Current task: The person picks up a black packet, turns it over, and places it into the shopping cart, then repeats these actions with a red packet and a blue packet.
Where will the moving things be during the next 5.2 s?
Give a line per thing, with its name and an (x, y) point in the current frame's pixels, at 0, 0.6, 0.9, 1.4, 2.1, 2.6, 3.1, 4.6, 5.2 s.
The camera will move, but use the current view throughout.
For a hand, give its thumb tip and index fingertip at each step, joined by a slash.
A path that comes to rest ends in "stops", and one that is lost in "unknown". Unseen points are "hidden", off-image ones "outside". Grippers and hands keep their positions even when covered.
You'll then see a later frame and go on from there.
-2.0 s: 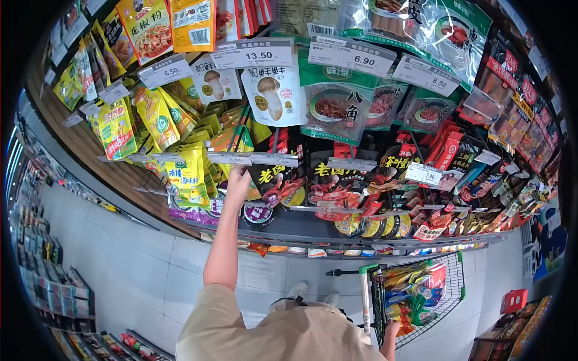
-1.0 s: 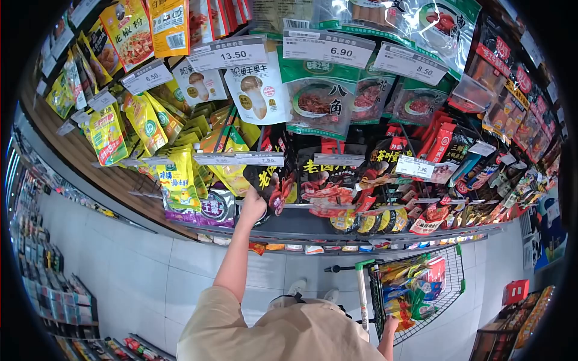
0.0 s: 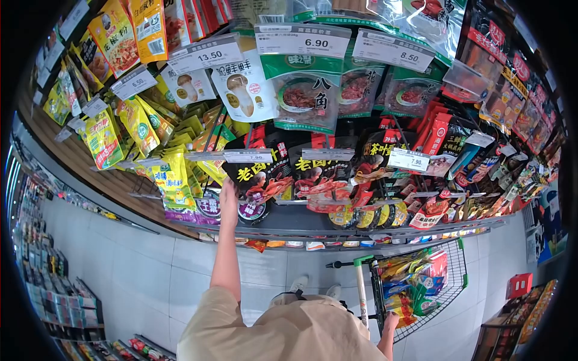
black sauce packet with yellow lettering: (259, 171) (265, 165) (265, 163) (263, 165) (260, 159) stops
black sauce packet with yellow lettering: (322, 172) (322, 172) (322, 172) (322, 172) (322, 172) (322, 172) (322, 172) (322, 182) (315, 190)
left hand: (231, 183)/(230, 174) (252, 168)/(254, 166) (249, 160)/(249, 158) (251, 169)/(247, 166) (255, 189)/(232, 176) (282, 196)/(273, 179) (296, 151)/(291, 136) (311, 162)/(312, 156) (297, 177)/(297, 170)
right hand: (389, 310)/(389, 312) (389, 309)/(387, 312) (389, 309)/(388, 311) (389, 309)/(387, 311) (388, 308)/(385, 308) (388, 310)/(386, 310) (389, 302)/(390, 300) stops

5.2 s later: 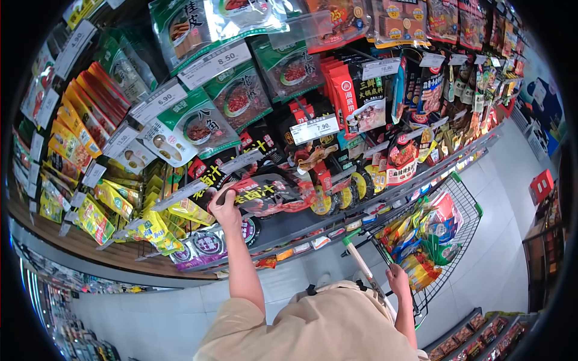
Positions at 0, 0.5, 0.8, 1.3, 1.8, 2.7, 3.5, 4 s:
black sauce packet with yellow lettering: (260, 194) (274, 218) (338, 250) (394, 252) (419, 262) (457, 188) (446, 189) (450, 189)
left hand: (232, 190)/(232, 185) (243, 211)/(241, 205) (312, 241)/(312, 233) (382, 245)/(383, 236) (422, 250)/(418, 250) (459, 183)/(456, 185) (445, 181)/(442, 179) (444, 185)/(446, 170)
right hand: (388, 271)/(392, 265) (379, 272)/(388, 259) (353, 278)/(365, 248) (412, 270)/(404, 257) (430, 278)/(424, 271) (448, 271)/(456, 270) stops

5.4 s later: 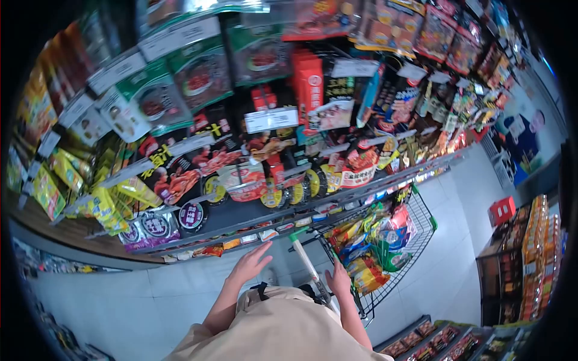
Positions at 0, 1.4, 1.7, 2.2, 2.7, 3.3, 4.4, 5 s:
left hand: (271, 259)/(271, 243) (221, 259)/(220, 245) (231, 255)/(230, 242) (260, 247)/(259, 233) (273, 251)/(271, 237) (262, 256)/(260, 242) (261, 257)/(258, 243) unknown
right hand: (326, 271)/(336, 259) (336, 268)/(339, 266) (335, 268)/(339, 267) (338, 267)/(340, 267) (346, 266)/(347, 266) (351, 265)/(353, 262) (348, 267)/(350, 261) (348, 265)/(350, 265)

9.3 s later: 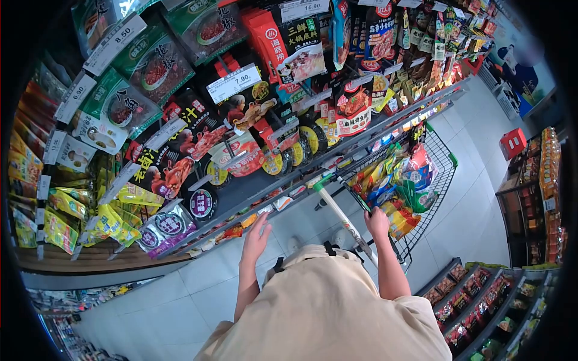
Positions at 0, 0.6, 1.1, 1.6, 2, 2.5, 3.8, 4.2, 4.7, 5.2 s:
wire shopping cart with green trim: (400, 186) (399, 182) (400, 182) (398, 188) (398, 192) (397, 192) (394, 200) (394, 200) (394, 194) (397, 193)
left hand: (271, 226)/(266, 213) (264, 229)/(260, 217) (260, 230)/(257, 218) (262, 231)/(257, 218) (268, 227)/(265, 214) (264, 230)/(260, 216) (231, 238)/(230, 226) (228, 234)/(226, 222) (234, 233)/(233, 222) (257, 193)/(254, 182)
right hand: (366, 212)/(374, 214) (361, 202)/(369, 204) (361, 202)/(368, 204) (363, 211)/(370, 215) (363, 219)/(370, 222) (363, 220)/(370, 222) (340, 236)/(346, 234) (339, 237)/(344, 235) (334, 236)/(341, 230) (346, 238)/(349, 231)

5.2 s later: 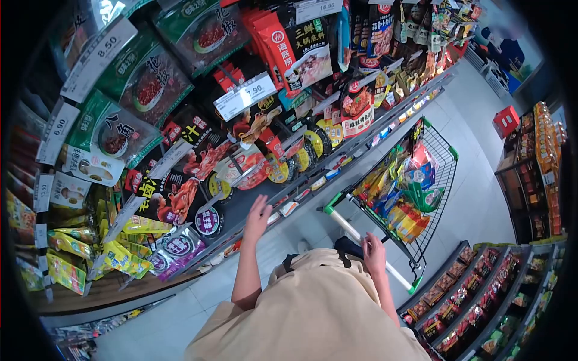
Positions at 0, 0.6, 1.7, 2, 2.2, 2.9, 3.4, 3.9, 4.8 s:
red and white soup base packet: (244, 168) (244, 170) (256, 186) (258, 188) (266, 199) (365, 203) (429, 190) (447, 151) (425, 142)
left hand: (270, 207)/(265, 196) (226, 171)/(217, 167) (237, 186)/(234, 181) (238, 186)/(237, 181) (252, 193)/(252, 190) (347, 200)/(351, 195) (432, 172)/(436, 171) (453, 143)/(447, 143) (425, 136)/(421, 134)
right hand: (365, 242)/(368, 234) (365, 223)/(362, 214) (350, 233)/(347, 225) (353, 233)/(352, 226) (355, 233)/(354, 227) (374, 223)/(381, 195) (436, 198)/(439, 194) (441, 227)/(445, 225) (434, 229)/(439, 227)

